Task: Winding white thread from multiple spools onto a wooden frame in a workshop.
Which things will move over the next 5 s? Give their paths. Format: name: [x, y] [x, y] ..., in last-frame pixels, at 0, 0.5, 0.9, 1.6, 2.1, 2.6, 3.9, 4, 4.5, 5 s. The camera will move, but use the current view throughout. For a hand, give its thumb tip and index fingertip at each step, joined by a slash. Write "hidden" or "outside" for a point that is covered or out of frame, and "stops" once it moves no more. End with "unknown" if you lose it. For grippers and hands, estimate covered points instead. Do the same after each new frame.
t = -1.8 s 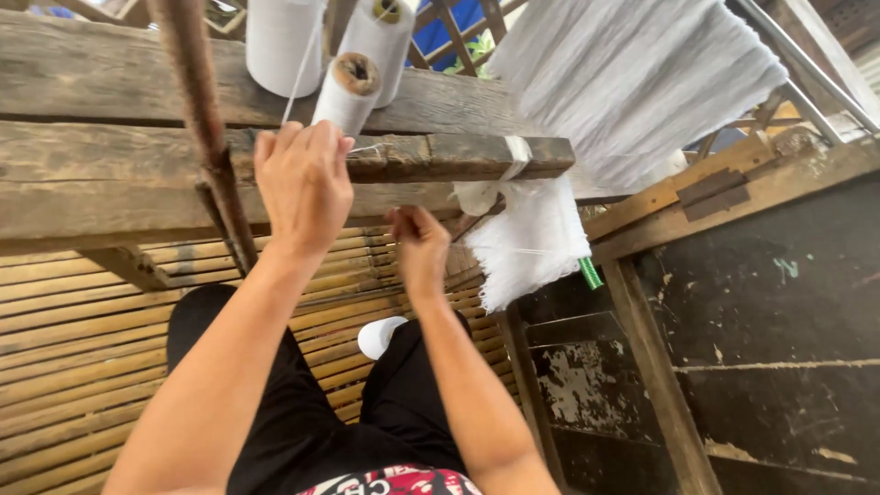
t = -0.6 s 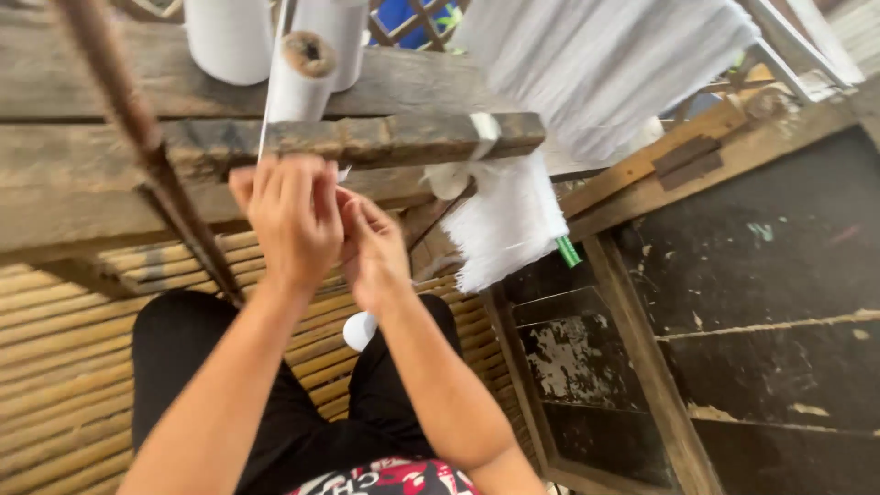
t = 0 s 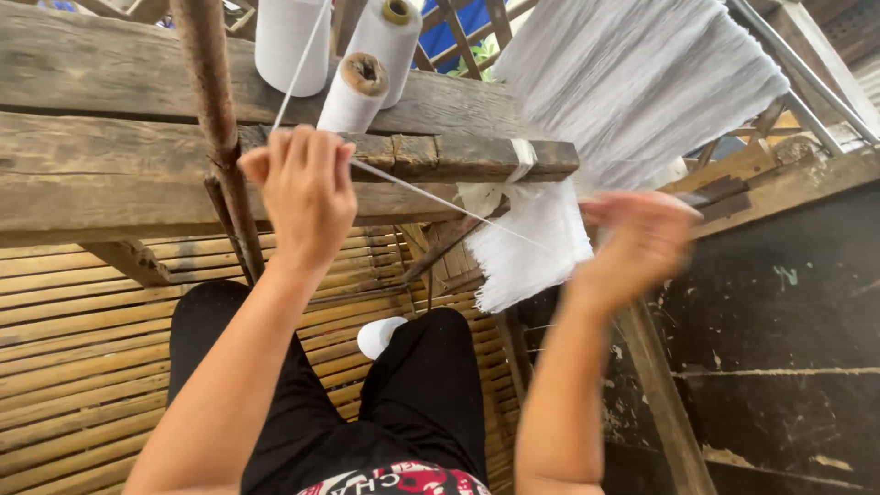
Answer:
white thread strands: [360, 165] [329, 206] [336, 188] [360, 237] [373, 149] [352, 229] [324, 232] [338, 187] [329, 173] [328, 190]
left hand: [347, 142]/[339, 154] [387, 237]/[380, 257] [317, 169]/[309, 180] [398, 276]/[397, 289] [356, 124]/[347, 139] [395, 274]/[395, 287] [303, 218]/[308, 230] [315, 162]/[315, 176] [390, 208]/[380, 220] [308, 172]/[301, 183]
right hand: [654, 194]/[636, 204] [391, 243]/[385, 231] [675, 239]/[669, 243] [418, 277]/[418, 276] [527, 172]/[498, 177] [405, 270]/[402, 271] [589, 273]/[593, 285] [685, 227]/[668, 231] [385, 212]/[374, 200] [702, 249]/[686, 256]

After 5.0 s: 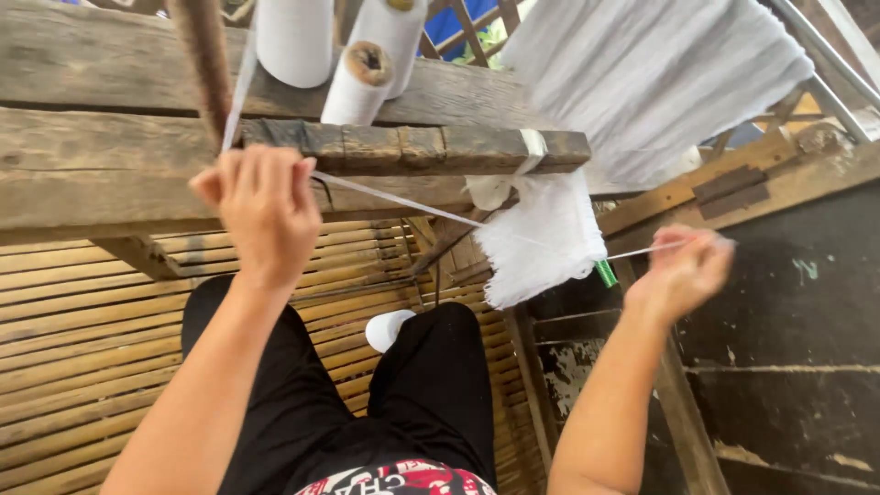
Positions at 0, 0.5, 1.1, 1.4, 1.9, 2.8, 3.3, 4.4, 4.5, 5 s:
white thread strands: [327, 179] [299, 142] [340, 174] [303, 85] [345, 237] [344, 217] [381, 146] [375, 141] [379, 157] [327, 213]
left hand: [306, 160]/[299, 172] [362, 170]/[354, 186] [320, 152]/[312, 162] [360, 118]/[348, 141] [320, 225]/[330, 235] [387, 263]/[387, 273] [363, 117]/[352, 137] [371, 119]/[355, 137] [371, 146]/[361, 160] [309, 202]/[307, 214]
right hand: [711, 236]/[695, 244] [384, 217]/[367, 205] [706, 202]/[684, 207] [402, 210]/[391, 216] [546, 291]/[553, 293] [462, 281]/[466, 285] [465, 170]/[446, 168] [414, 200]/[404, 202] [378, 214]/[375, 216] [631, 278]/[628, 279]

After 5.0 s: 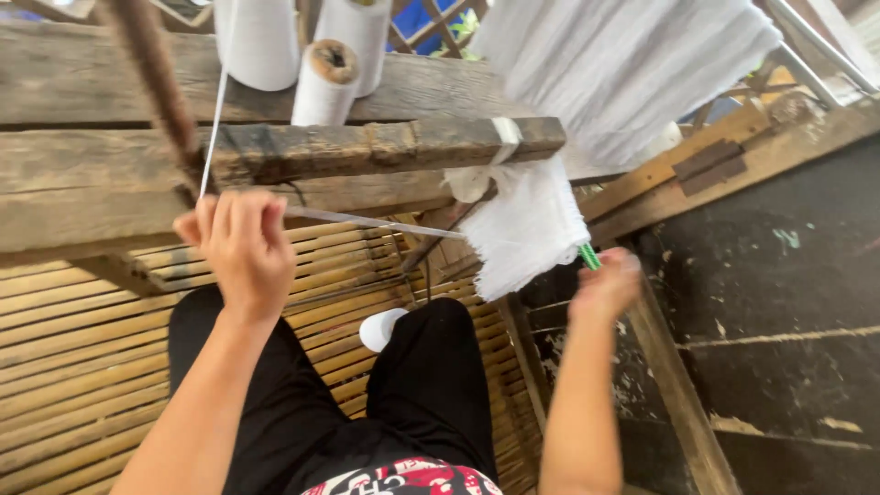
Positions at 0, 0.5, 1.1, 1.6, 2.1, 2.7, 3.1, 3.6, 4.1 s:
white thread strands: [300, 212] [260, 93] [285, 185] [287, 154] [315, 187] [319, 230] [317, 163] [274, 157] [297, 203]
left hand: [277, 201]/[276, 214] [325, 121]/[317, 139] [257, 167]/[255, 181] [351, 178]/[343, 195] [292, 168]/[287, 185] [356, 263]/[352, 273] [289, 140]/[288, 165] [337, 186]/[342, 207] [278, 188]/[274, 195]
right hand: [612, 256]/[609, 258] [373, 204]/[364, 208] [659, 221]/[655, 233] [368, 214]/[354, 204] [662, 217]/[657, 224] [399, 279]/[400, 272] [683, 167]/[672, 174] [342, 210]/[329, 199] [632, 256]/[631, 254]

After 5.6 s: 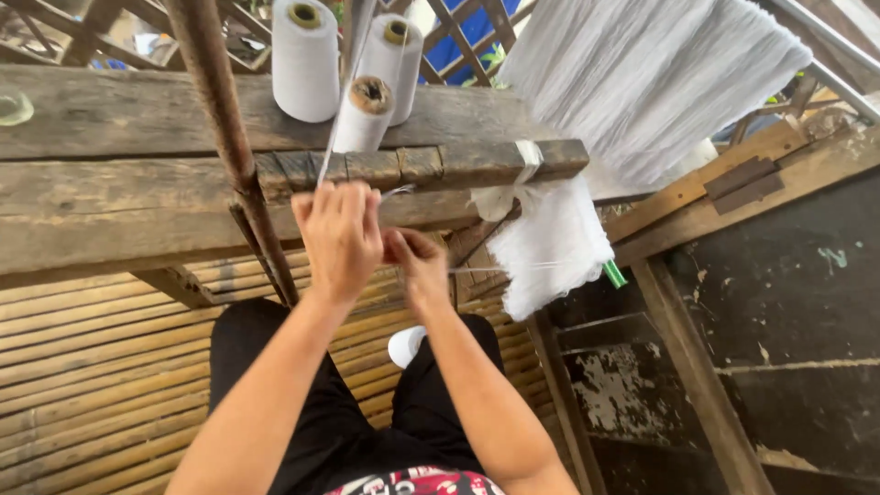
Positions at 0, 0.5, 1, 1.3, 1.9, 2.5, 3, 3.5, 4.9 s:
white thread strands: [325, 165] [265, 185] [398, 231] [368, 262] [377, 176] [374, 202] [377, 188] [337, 182] [349, 205]
left hand: [380, 193]/[369, 209] [368, 230]/[368, 243] [431, 300]/[422, 316] [349, 248]/[349, 266] [362, 157]/[349, 175] [426, 246]/[422, 266] [358, 170]/[352, 184] [394, 207]/[393, 224] [332, 189]/[325, 203]
right hand: [387, 232]/[381, 232] [469, 293]/[457, 292] [434, 301]/[433, 301] [614, 301]/[623, 304] [437, 198]/[425, 200] [430, 246]/[423, 245] [707, 173]/[690, 186] [398, 221]/[385, 214] [706, 223]/[696, 233]

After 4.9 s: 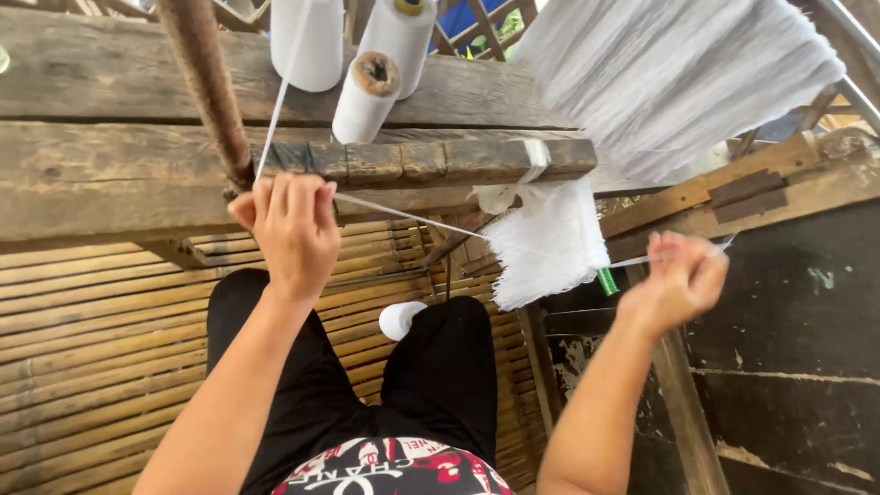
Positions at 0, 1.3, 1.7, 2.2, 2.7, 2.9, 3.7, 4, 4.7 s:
white thread strands: [346, 198] [339, 196] [345, 190] [344, 190] [382, 167] [386, 161] [387, 169] [348, 222] [329, 132]
left hand: [330, 183]/[322, 195] [390, 225]/[382, 239] [323, 178]/[319, 190] [392, 221]/[383, 235] [365, 144]/[355, 161] [374, 143]/[363, 163] [371, 141]/[361, 158] [394, 257]/[386, 268] [381, 166]/[372, 182]
right hand: [699, 240]/[688, 250] [391, 236]/[378, 231] [686, 242]/[682, 252] [386, 231]/[379, 227] [658, 251]/[595, 199] [426, 206]/[415, 208] [429, 203]/[422, 211] [406, 258]/[400, 257] [390, 229]/[391, 227]

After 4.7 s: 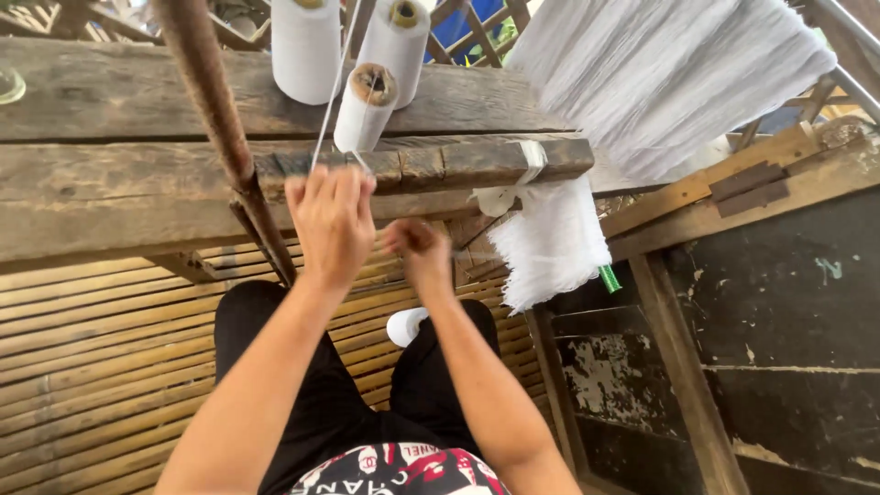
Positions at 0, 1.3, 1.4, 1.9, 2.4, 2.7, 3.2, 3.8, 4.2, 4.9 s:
white thread strands: [319, 146] [338, 248] [348, 210] [345, 234] [385, 181] [340, 204] [378, 188] [349, 264] [391, 183] [276, 187]
left hand: [371, 178]/[363, 194] [311, 231]/[310, 244] [330, 196]/[323, 208] [391, 269]/[386, 279] [366, 159]/[355, 174] [388, 236]/[380, 250] [364, 170]/[352, 184] [329, 253]/[329, 269] [377, 158]/[368, 178] [396, 247]/[388, 262]
right hand: [385, 239]/[385, 237] [650, 293]/[633, 302] [704, 235]/[689, 248] [395, 265]/[392, 263] [563, 216]/[504, 210] [388, 244]/[381, 239] [673, 228]/[615, 212] [545, 306]/[544, 312] [427, 212]/[422, 225] [458, 305]/[445, 304]

